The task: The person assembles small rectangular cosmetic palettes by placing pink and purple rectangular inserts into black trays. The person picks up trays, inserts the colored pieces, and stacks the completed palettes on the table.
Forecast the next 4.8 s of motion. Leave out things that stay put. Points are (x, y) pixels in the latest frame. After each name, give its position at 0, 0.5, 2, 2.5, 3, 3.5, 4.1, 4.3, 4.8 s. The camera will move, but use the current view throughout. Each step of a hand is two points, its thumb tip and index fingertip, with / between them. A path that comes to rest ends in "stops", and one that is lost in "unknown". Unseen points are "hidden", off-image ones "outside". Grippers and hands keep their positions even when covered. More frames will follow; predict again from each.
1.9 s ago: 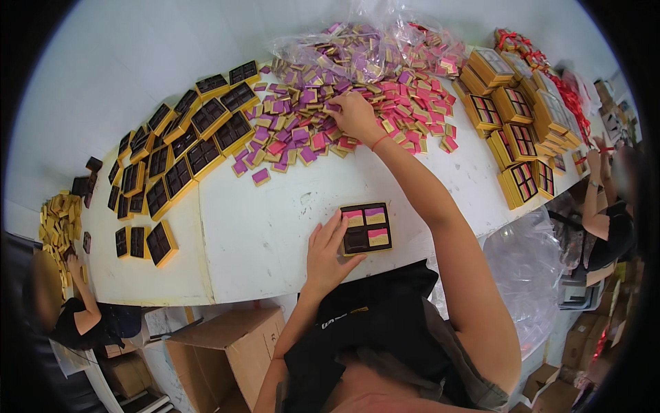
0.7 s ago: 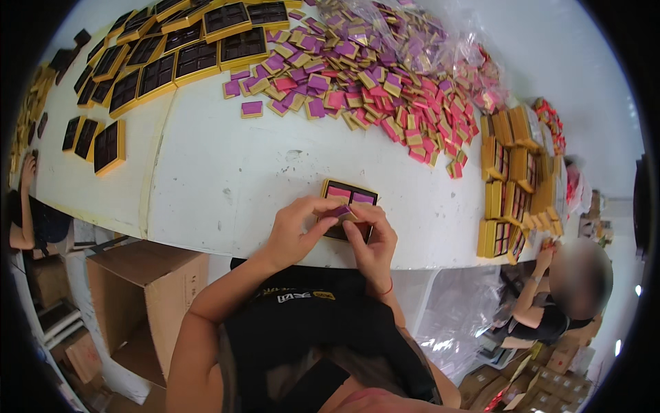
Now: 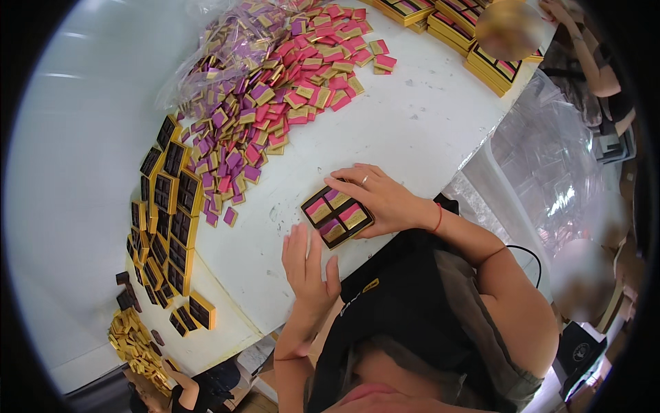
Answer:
gold box with black tray: (336, 214) (347, 204) (507, 47) stops
gold box with black tray: (202, 311) (202, 311) (326, 222) (320, 243) (350, 221) stops
purple and gold insert: (331, 230) (337, 217) hidden hidden hidden hidden hidden hidden hidden
pink and gold insert: hidden hidden hidden (369, 70) (344, 201) (348, 205) (343, 202) stops
purple and gold insert: hidden hidden hidden hidden hidden hidden (279, 185) (323, 211) (330, 219)
left hand: (341, 250)/(326, 224) (328, 248)/(300, 219) (343, 230)/(301, 214) (349, 260)/(294, 247) (374, 240)/(320, 214) (373, 241)/(319, 215) (374, 236)/(318, 212) (373, 236)/(313, 214) (371, 239)/(330, 216)
right hand: (356, 233)/(329, 183) (366, 220)/(347, 169) (352, 94)/(353, 74) (363, 87)/(367, 75) (356, 191)/(344, 188) (368, 197)/(351, 204) (283, 174)/(279, 173) (331, 195)/(324, 194) (343, 172)/(328, 173)

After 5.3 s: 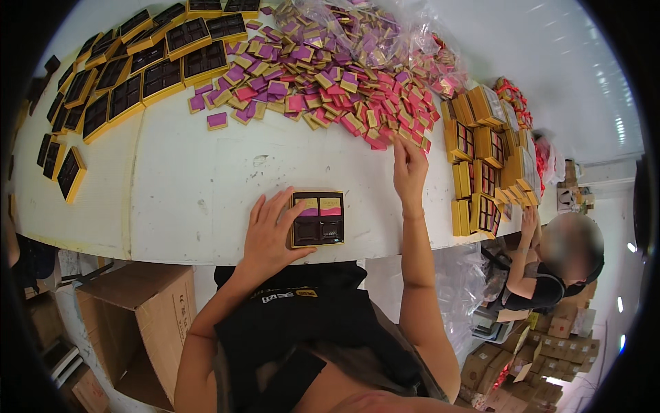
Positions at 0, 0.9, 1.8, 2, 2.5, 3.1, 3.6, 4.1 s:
gold box with black tray: (317, 219) (317, 220) (317, 220) (317, 220) (315, 218) (319, 218) (489, 214) (485, 215)
pink and gold insert: (396, 136) (304, 233) (306, 231) (306, 231) (306, 228) (306, 224) hidden hidden
purple and gold insert: hidden hidden (353, 215) (344, 230) (324, 231) (328, 232) hidden hidden
left hand: (310, 250)/(303, 204) (312, 248)/(302, 203) (430, 380)/(443, 360) (437, 389)/(441, 373) (309, 255)/(322, 232) (293, 246)/(297, 224) (227, 113)/(221, 85) (193, 115)/(190, 98)
right hand: (393, 146)/(387, 142) (320, 245)/(311, 234) (339, 218)/(345, 209) (334, 229)/(343, 223) (330, 241)/(332, 224) (327, 245)/(344, 193) (478, 184)/(497, 181) (369, 156)/(382, 139)

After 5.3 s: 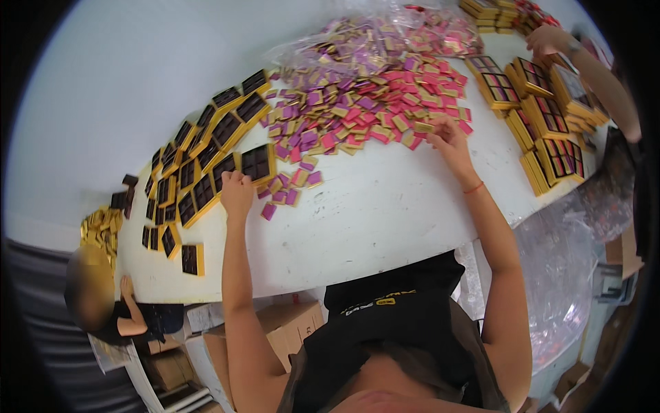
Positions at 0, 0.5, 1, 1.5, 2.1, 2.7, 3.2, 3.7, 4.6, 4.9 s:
gold box with black tray: (258, 164) (268, 168) (365, 231) (365, 231) (365, 228) (366, 227) (366, 227) (370, 228) (371, 227) (366, 225)
pink and gold insert: (423, 128) (404, 146) (370, 215) (368, 218) (373, 213) stops
purple and gold insert: hidden (303, 204) (303, 204) (303, 204) (327, 222) (357, 221) (351, 218) (356, 218) stops
pink and gold insert: hidden hidden (412, 140) (412, 140) (412, 140) (412, 140) (412, 140) (411, 139) (357, 241) (355, 242)
left hand: (249, 178)/(244, 180) (285, 179)/(254, 171) (364, 260)/(351, 208) (310, 215)/(301, 201) (323, 222)/(315, 214) (358, 216)/(363, 205) (351, 236)/(355, 211) (368, 257)/(353, 213) (371, 255)/(354, 222) (368, 255)/(351, 228)
right hand: (428, 137)/(430, 126) (413, 150)/(414, 140) (381, 213)/(380, 206) (382, 219)/(370, 214) (376, 257)/(366, 200) (374, 253)/(370, 194) (372, 252)/(369, 195) (409, 153)/(411, 124) (375, 239)/(362, 238) (368, 237)/(366, 235)

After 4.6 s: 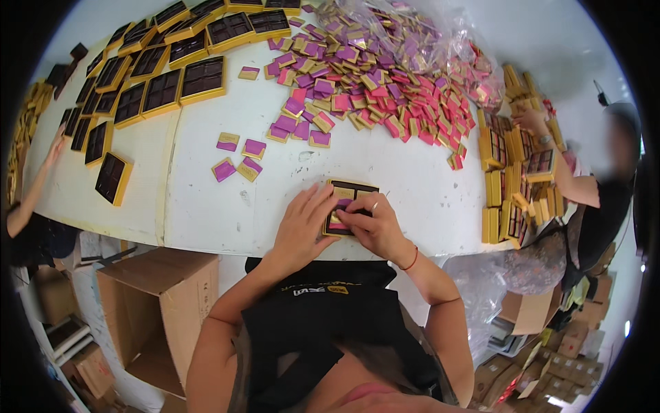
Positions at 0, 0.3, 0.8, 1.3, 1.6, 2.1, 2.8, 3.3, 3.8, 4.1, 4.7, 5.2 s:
purple and gold insert: (320, 138) (320, 138) (317, 129) (368, 189) (365, 211) (359, 221) hidden hidden hidden hidden hidden hidden
clear bag of pink inserts: (476, 74) (476, 74) (476, 74) (476, 74) (476, 74) (476, 74) (476, 74) (476, 74) (476, 74) (476, 74) (470, 62) (458, 54)
left hand: (333, 236)/(337, 197) (331, 235)/(336, 203) (332, 233)/(342, 215) (331, 235)/(344, 215) (326, 235)/(336, 219) (315, 233)/(322, 219) (476, 160)/(488, 139) (474, 152)/(479, 126) (480, 157)/(472, 131) (479, 133)/(474, 109) (488, 99)/(495, 93) (488, 102)/(484, 87)
right hand: (348, 222)/(340, 217) (342, 218)/(342, 215) (311, 136)/(312, 116) (378, 188)/(373, 180) (374, 214)/(366, 210) (359, 246)/(359, 227) (542, 160)/(540, 158) (530, 155)/(530, 150) (486, 243)/(505, 239) (498, 236)/(506, 235) (500, 239)/(507, 242) (505, 242)/(511, 251)

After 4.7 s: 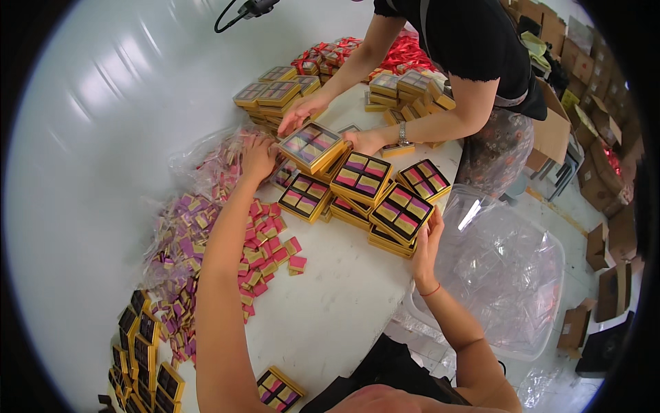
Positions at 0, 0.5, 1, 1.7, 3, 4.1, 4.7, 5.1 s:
clear bag of pink inserts: (229, 163) (226, 163) (215, 174) (221, 185) stops
filled gold box with black tray: hidden hidden hidden hidden (250, 308) (321, 353) (333, 349) (334, 353)
clear plastic lid: hidden hidden hidden hidden hidden hidden (415, 318) (336, 350)
left hand: (274, 153)/(272, 139) (285, 145)/(271, 139) (267, 163)/(256, 160) (287, 190)/(273, 171) (259, 334)/(233, 305) (322, 382)/(306, 350) (326, 374)/(319, 346) (335, 376)/(308, 334)
right hand: (421, 227)/(436, 206) (420, 235)/(449, 207) (417, 227)/(449, 203) (425, 233)/(445, 205) (389, 238)/(430, 190) (476, 230)/(507, 204) (409, 345)/(409, 301) (363, 341)/(364, 320)

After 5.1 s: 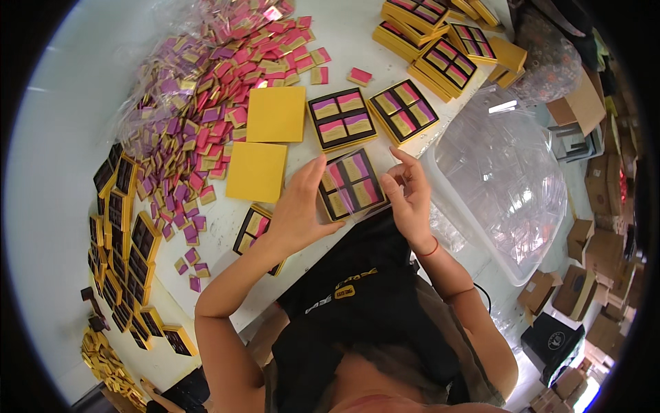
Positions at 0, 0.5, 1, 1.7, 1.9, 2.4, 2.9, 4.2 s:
filled gold box with black tray: (349, 186) (347, 187) (319, 15) (341, 10) stops
clear plastic lid: (353, 183) (348, 185) (325, 10) (338, 7) (338, 7) (338, 7) (338, 7) hidden
filled gold box with black tray: (418, 8) (418, 8) (418, 8) (415, 14) (420, 18) (419, 20) (417, 8) outside
clear plastic lid: hidden hidden hidden (513, 96) (476, 51) (418, 19) (415, 7) outside
filled gold box with black tray: hidden hidden hidden hidden hidden hidden (433, 33) (418, 29)
left hand: (340, 222)/(322, 157) (342, 223)/(326, 162) (326, 36)/outside (422, 39)/outside (425, 42)/(398, 1) (435, 50)/outside (423, 33)/outside (417, 54)/(389, 5)
right hand: (385, 178)/(391, 153) (360, 189)/(358, 159) (476, 113)/(506, 98) (501, 104)/(517, 88) (489, 47)/(476, 40) (424, 6)/(423, 2) (450, 2)/outside (513, 67)/(512, 55)

